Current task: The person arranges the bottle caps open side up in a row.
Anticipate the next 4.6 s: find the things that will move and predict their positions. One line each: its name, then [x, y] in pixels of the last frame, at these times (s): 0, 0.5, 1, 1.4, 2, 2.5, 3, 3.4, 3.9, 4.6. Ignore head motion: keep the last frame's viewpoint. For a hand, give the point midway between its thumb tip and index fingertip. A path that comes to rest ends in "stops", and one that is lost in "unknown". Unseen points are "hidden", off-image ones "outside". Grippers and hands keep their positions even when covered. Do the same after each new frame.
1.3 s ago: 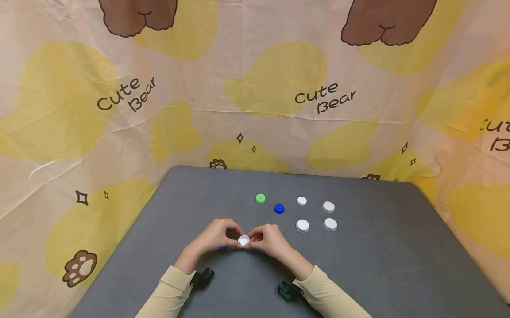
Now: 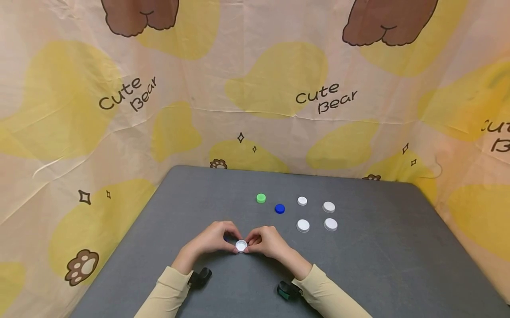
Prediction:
left hand: [237, 247] [237, 242] [243, 218] [250, 207] [253, 198] [257, 199] [257, 200] [258, 200] [258, 198] [259, 206]
right hand: [242, 248] [244, 242] [256, 216] [262, 201] [262, 199] [259, 201] [259, 201] [259, 200] [258, 198] [259, 206]

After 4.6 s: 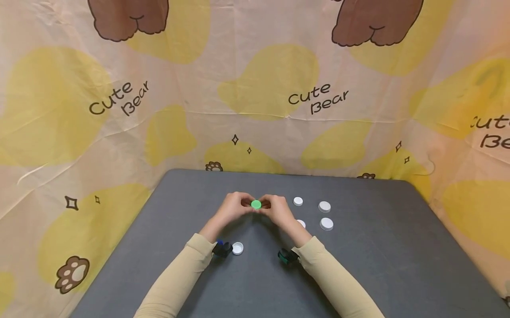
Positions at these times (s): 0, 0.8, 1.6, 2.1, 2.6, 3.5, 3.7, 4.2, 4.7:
green bottle cap: [256, 204] [259, 218] [260, 226] [261, 230] [262, 232] stops
left hand: [254, 207] [256, 221] [257, 230] [258, 233] stops
right hand: [254, 208] [256, 221] [258, 230] [258, 233] [260, 235] stops

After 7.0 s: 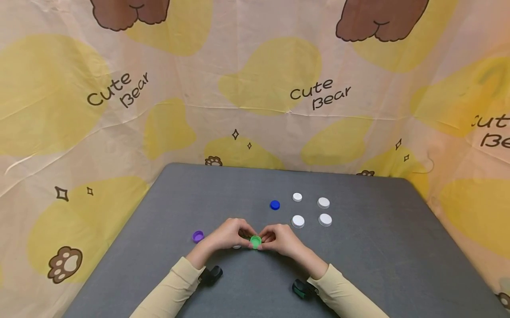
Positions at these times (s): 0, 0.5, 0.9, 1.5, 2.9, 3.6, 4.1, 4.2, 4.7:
left hand: [252, 243] [251, 244] [251, 244] [253, 231] [270, 203] stops
right hand: [255, 245] [255, 246] [255, 247] [260, 236] [276, 206] [274, 207] [273, 206] stops

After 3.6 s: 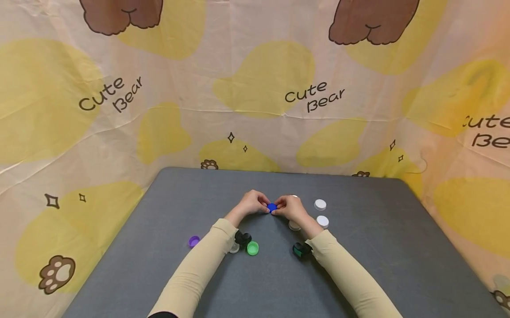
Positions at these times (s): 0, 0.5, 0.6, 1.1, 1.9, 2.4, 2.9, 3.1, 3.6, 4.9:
dark blue bottle cap: [272, 207] [271, 206] [271, 205] [272, 204] [272, 214] [273, 223] [273, 230] [273, 232] [275, 236] [277, 237]
left hand: [267, 208] [267, 208] [267, 207] [267, 205] [269, 217] [269, 225] [269, 233] [269, 235] stops
right hand: [271, 210] [270, 208] [270, 208] [269, 205] [270, 217] [271, 226] [270, 233] [270, 235] [272, 239] [275, 238]

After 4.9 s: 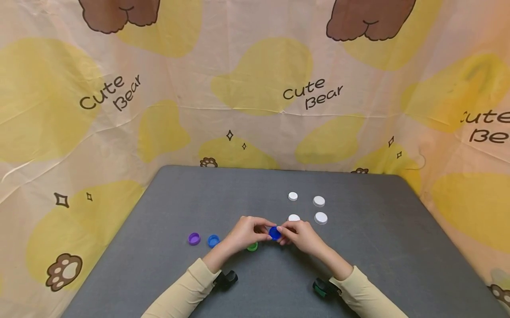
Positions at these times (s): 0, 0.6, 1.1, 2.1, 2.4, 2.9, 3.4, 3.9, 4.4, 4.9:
dark blue bottle cap: [275, 233] [274, 234] [272, 235] [271, 238] [270, 240] [269, 243] [269, 245] stops
left hand: [271, 233] [271, 234] [269, 237] [268, 240] [267, 243] [266, 245] [266, 247] [266, 247] [271, 237] [281, 223]
right hand: [274, 234] [272, 233] [271, 236] [270, 241] [269, 245] [269, 247] [269, 248] [269, 249] [277, 239] [293, 227]

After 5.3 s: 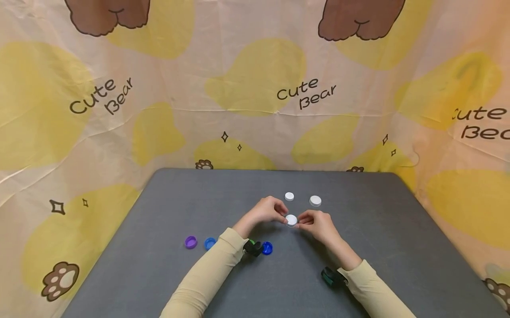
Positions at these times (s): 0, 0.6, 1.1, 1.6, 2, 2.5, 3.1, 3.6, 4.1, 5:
wide white bottle cap: [291, 220] [290, 220] [290, 221] [290, 220] [289, 220] [289, 224] [288, 230] [288, 233] stops
left hand: [284, 219] [285, 221] [284, 222] [284, 222] [285, 222] [284, 226] [284, 232] [284, 236] [285, 237] [286, 232]
right hand: [294, 223] [291, 224] [290, 225] [290, 224] [290, 223] [289, 227] [288, 233] stops

